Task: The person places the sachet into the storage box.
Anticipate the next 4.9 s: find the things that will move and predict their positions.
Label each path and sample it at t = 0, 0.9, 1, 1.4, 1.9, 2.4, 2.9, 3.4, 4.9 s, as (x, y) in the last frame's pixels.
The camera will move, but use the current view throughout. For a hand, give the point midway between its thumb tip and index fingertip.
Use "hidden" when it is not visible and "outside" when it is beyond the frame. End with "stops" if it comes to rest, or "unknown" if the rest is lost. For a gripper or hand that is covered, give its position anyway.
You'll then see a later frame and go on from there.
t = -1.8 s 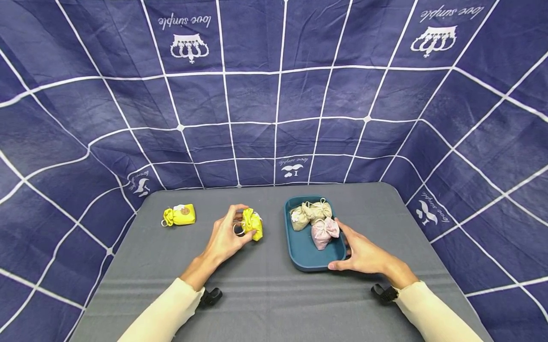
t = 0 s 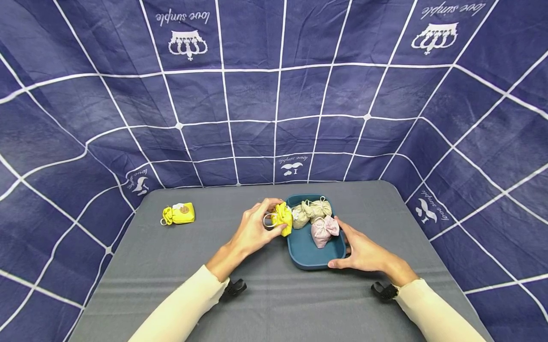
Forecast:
yellow drawstring sachet: (283, 219) (300, 221) (302, 221) (304, 225) (305, 234) stops
left hand: (281, 216) (301, 220) (303, 220) (305, 222) (306, 228) (290, 222) (264, 215) (236, 210) (183, 216)

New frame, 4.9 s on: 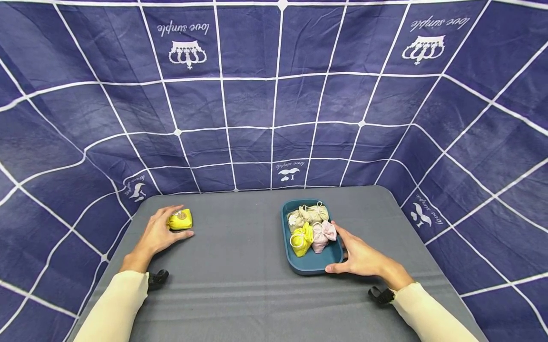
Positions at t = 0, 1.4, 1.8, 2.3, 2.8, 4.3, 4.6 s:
yellow sachet with printed picture: (180, 219) (195, 216) (205, 215) (214, 215) (224, 219) (263, 234) (274, 236)
left hand: (181, 221) (187, 217) (199, 216) (208, 214) (218, 219) (261, 234) (272, 238)

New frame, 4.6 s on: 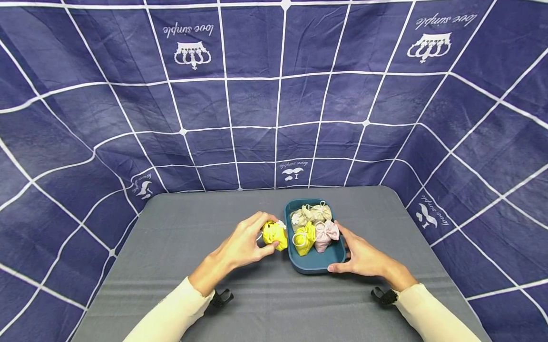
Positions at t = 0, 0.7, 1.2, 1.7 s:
yellow sachet with printed picture: (275, 235) (293, 241) (298, 246) (305, 251)
left hand: (274, 236) (293, 243) (299, 248) (308, 252)

